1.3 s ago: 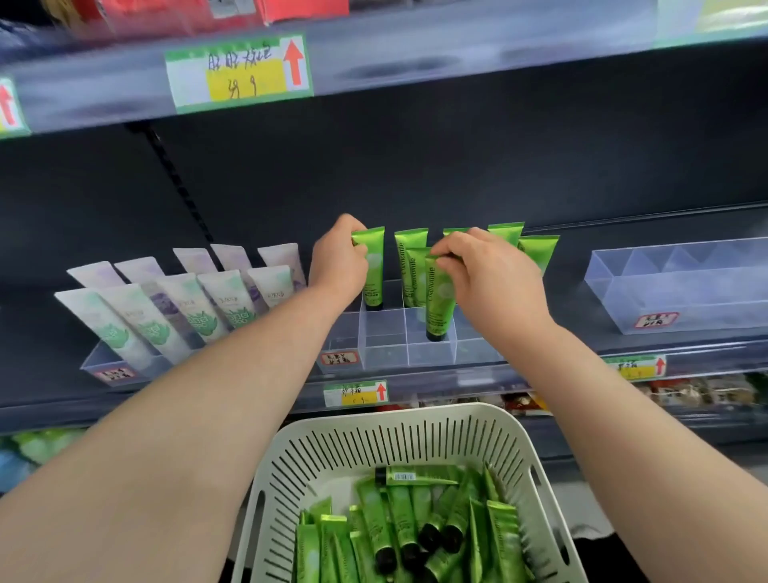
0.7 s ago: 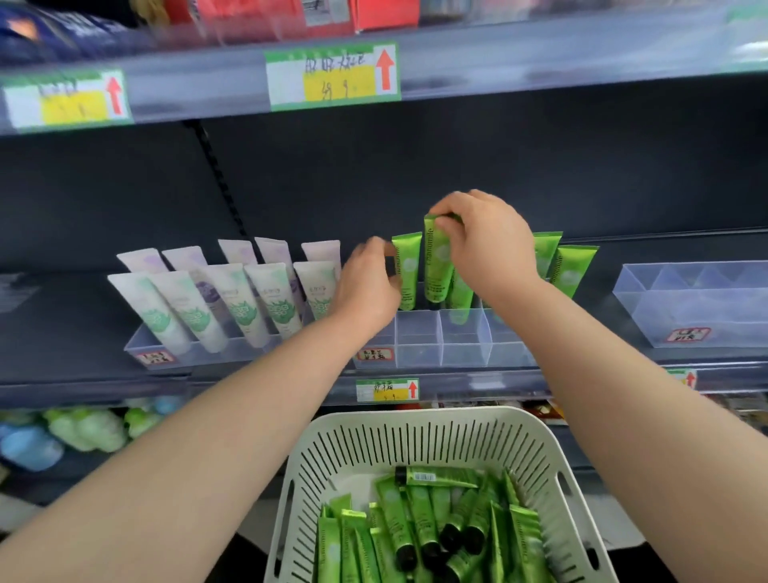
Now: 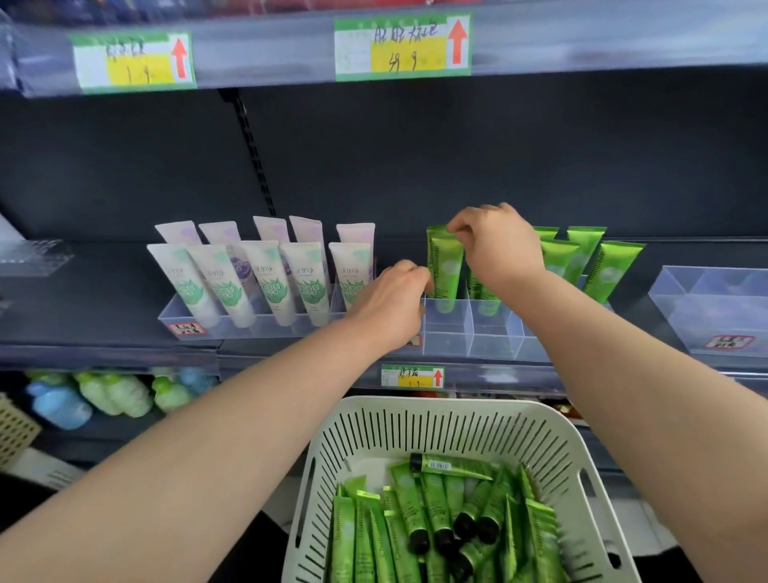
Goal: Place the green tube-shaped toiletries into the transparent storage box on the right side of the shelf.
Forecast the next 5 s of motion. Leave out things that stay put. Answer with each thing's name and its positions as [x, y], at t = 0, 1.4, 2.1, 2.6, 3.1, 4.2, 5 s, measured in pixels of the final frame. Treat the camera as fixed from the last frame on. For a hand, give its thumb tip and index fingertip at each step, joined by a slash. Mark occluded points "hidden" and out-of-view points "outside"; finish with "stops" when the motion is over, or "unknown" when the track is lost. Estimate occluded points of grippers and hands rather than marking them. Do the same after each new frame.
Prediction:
green tube with black cap: [408, 505] [408, 505] [408, 505] [408, 505] [411, 509] [419, 476] [405, 250]
green tube with black cap: [437, 507] [437, 507] [437, 507] [432, 541] [463, 515] [485, 476] [468, 287]
left hand: [417, 299]/[429, 279] [393, 502]/[397, 486] [388, 500]/[394, 486] [385, 495]/[392, 482] [409, 491]/[393, 466] [425, 463]/[415, 443] [399, 223]/[408, 210]
right hand: [468, 225]/[453, 224] [450, 511]/[435, 486] [438, 534]/[443, 489] [422, 533]/[441, 497] [459, 490]/[475, 509] [479, 455]/[477, 438] [480, 258]/[475, 237]

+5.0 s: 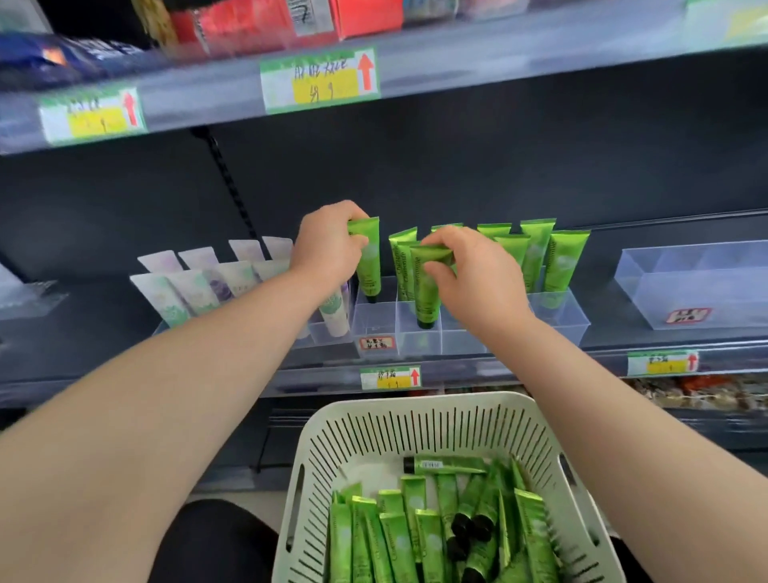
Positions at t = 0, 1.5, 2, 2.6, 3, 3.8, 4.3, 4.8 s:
green tube with black cap: [426, 286] [381, 274] stops
green tube with black cap: [398, 547] [398, 547] [398, 547] [398, 547] [398, 547] [398, 547] [412, 566] [428, 459]
green tube with black cap: hidden hidden [436, 511] [436, 511] [424, 520] [447, 504] [454, 512] [480, 469]
left hand: [359, 233]/[367, 220] [336, 300]/[349, 296] [355, 323]/[372, 314] [380, 492]/[395, 480] [375, 500]/[386, 482] [376, 523]/[398, 495] [410, 526]/[403, 507] [419, 420]/[423, 412]
right hand: [430, 258]/[424, 238] [380, 247]/[374, 233] [398, 277]/[382, 260] [458, 492]/[429, 469] [441, 531]/[425, 504] [452, 478]/[448, 462] [450, 488]/[446, 480] [478, 434]/[469, 423]

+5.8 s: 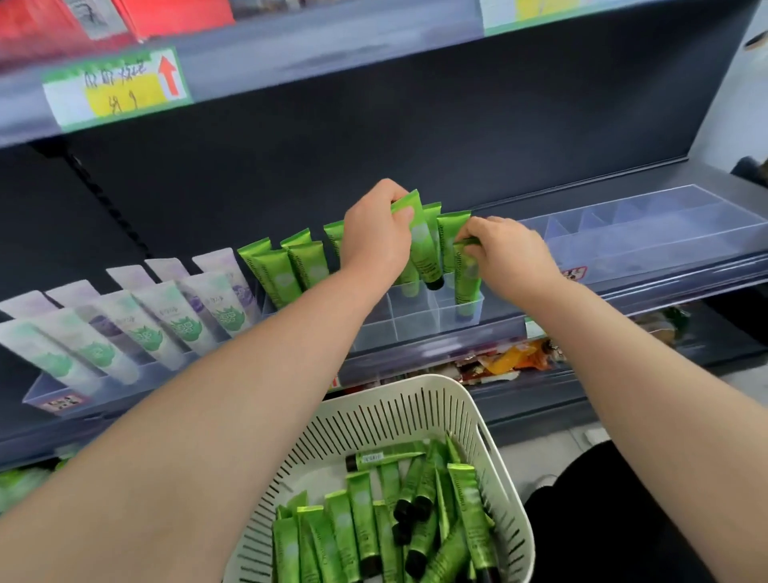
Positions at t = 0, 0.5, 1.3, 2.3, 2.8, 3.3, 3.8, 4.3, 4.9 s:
green tube with black cap: [421, 240] [441, 256] [441, 265] stops
green tube with black cap: [324, 547] [324, 547] [324, 547] [324, 547] [324, 547] [316, 562] [311, 582] [325, 510] [359, 326]
green tube with black cap: hidden hidden [386, 555] [386, 555] [349, 543] [377, 527] [394, 521] [398, 481] [441, 330]
left hand: [400, 204]/[406, 200] [434, 213]/[442, 211] [401, 264]/[405, 250] [293, 507]/[302, 478] [286, 509]/[299, 484] [296, 522]/[311, 500] [305, 529]/[320, 508] [335, 465]/[339, 456] [342, 284]/[343, 268]
right hand: [470, 244]/[461, 239] [477, 237]/[463, 228] [451, 268]/[437, 259] [377, 508]/[355, 496] [334, 535]/[315, 506] [364, 492]/[357, 485] [382, 481]/[377, 477] [388, 448]/[381, 441] [445, 298]/[434, 290]

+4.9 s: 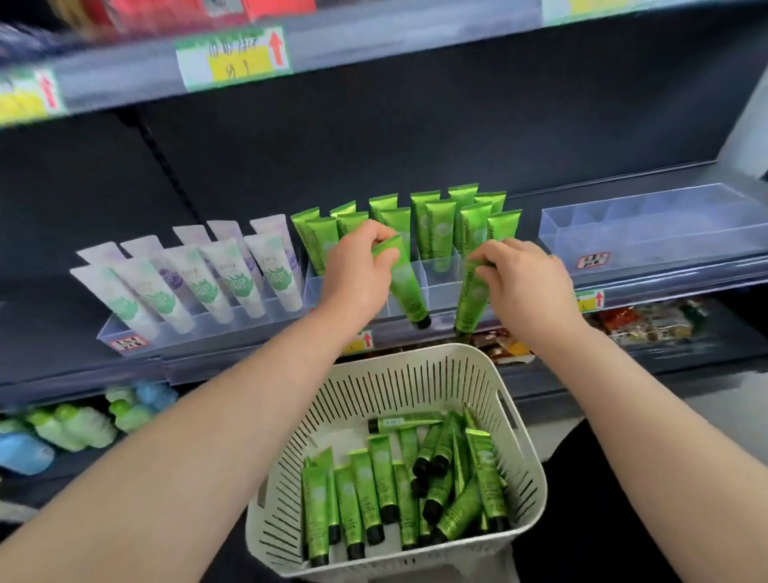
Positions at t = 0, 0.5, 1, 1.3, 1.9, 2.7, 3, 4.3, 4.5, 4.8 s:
green tube with black cap: [404, 282] [441, 241] [436, 247] stops
green tube with black cap: [473, 297] [491, 291] [478, 254] [455, 237] [450, 257] stops
green tube with black cap: hidden hidden hidden hidden hidden [395, 449] [395, 449] [395, 449] [406, 464] [409, 481]
green tube with black cap: hidden hidden hidden hidden hidden [435, 489] [435, 489] [433, 472] [448, 450] [449, 453]
left hand: [391, 245]/[393, 232] [433, 206]/[441, 195] [424, 215]/[434, 198] [399, 237]/[416, 226] [398, 267]/[409, 254] [345, 445]/[359, 431] [363, 447]/[372, 434] [385, 437]/[393, 423] [405, 437]/[406, 415] [408, 462]/[409, 451]
right hand: [483, 262]/[472, 255] [501, 251]/[489, 246] [490, 210]/[476, 206] [466, 199]/[455, 195] [455, 222]/[443, 203] [452, 436]/[427, 417] [452, 458]/[424, 433] [436, 437]/[430, 417] [445, 415]/[434, 402] [447, 417]/[439, 408]

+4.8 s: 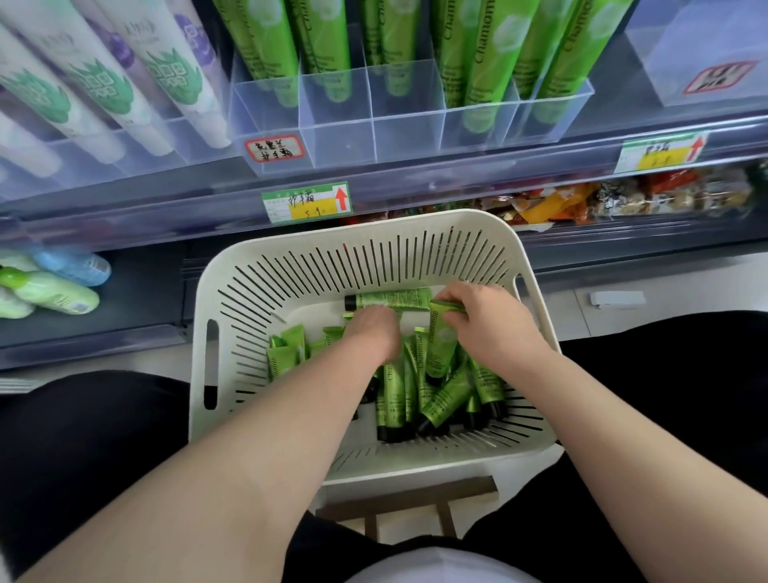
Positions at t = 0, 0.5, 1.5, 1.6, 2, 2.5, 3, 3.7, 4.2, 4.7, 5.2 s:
green tube with black cap: [394, 379] [377, 362] [407, 1] [405, 14] [396, 1] [372, 16] stops
green tube with black cap: [442, 343] [431, 331] [521, 80] [521, 71] outside [406, 11] [397, 44] [400, 58] stops
green tube with black cap: [446, 400] [446, 400] [446, 400] [446, 400] [446, 400] [446, 400] [446, 400] [446, 400] [446, 400] [457, 391] [418, 369]
green tube with black cap: [487, 385] [487, 385] [487, 385] [487, 385] [487, 385] [487, 385] [487, 385] [487, 385] [467, 379] [480, 315] [469, 311]
left hand: [390, 345]/[392, 331] [379, 319]/[378, 303] outside outside outside [272, 62]/[336, 53] [311, 108]/[351, 104] [370, 328]/[393, 319] [372, 341]/[393, 330] [459, 372]/[446, 356] [426, 367]/[409, 329]
right hand: [445, 306]/[436, 293] [431, 301]/[418, 285] outside outside outside outside outside [477, 335]/[456, 308] [448, 336]/[440, 324] [482, 282]/[454, 263] [466, 278]/[448, 269]

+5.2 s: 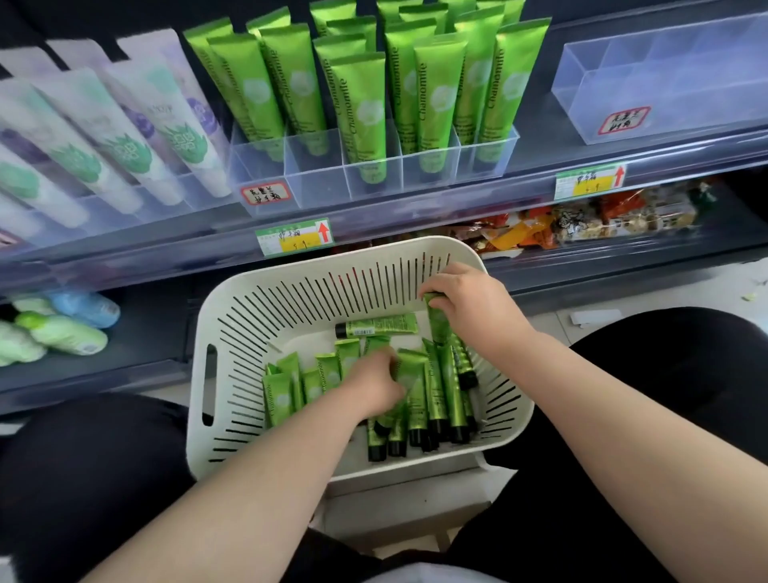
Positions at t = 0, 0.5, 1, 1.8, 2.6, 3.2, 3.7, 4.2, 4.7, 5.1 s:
green tube with black cap: [402, 385] [320, 292] [262, 73] [284, 113] [284, 120] stops
green tube with black cap: [439, 322] [390, 286] [370, 170] [328, 113] [313, 126] stops
green tube with black cap: hidden [429, 389] [429, 389] [429, 389] [429, 389] [429, 389] [429, 389] [429, 395] [424, 353] [419, 355]
green tube with black cap: [376, 346] [376, 346] [376, 346] [376, 346] [376, 346] [376, 346] [376, 346] [376, 346] [374, 356] [371, 368]
left hand: [409, 382]/[394, 349] [329, 273]/[315, 257] [234, 18]/outside [213, 52]/[239, 13] [219, 154]/[256, 129] [293, 286]/[325, 266] [329, 362]/[353, 345] [339, 360]/[352, 346] [370, 362]/[364, 341] [359, 386]/[357, 372]
right hand: [435, 294]/[419, 288] [389, 254]/[375, 247] [364, 104]/[337, 96] [317, 15]/[282, 6] [307, 65]/[267, 42] [390, 275]/[360, 262] [443, 344]/[412, 317] [418, 358]/[414, 343] [414, 324]/[408, 320] [409, 331]/[400, 327]

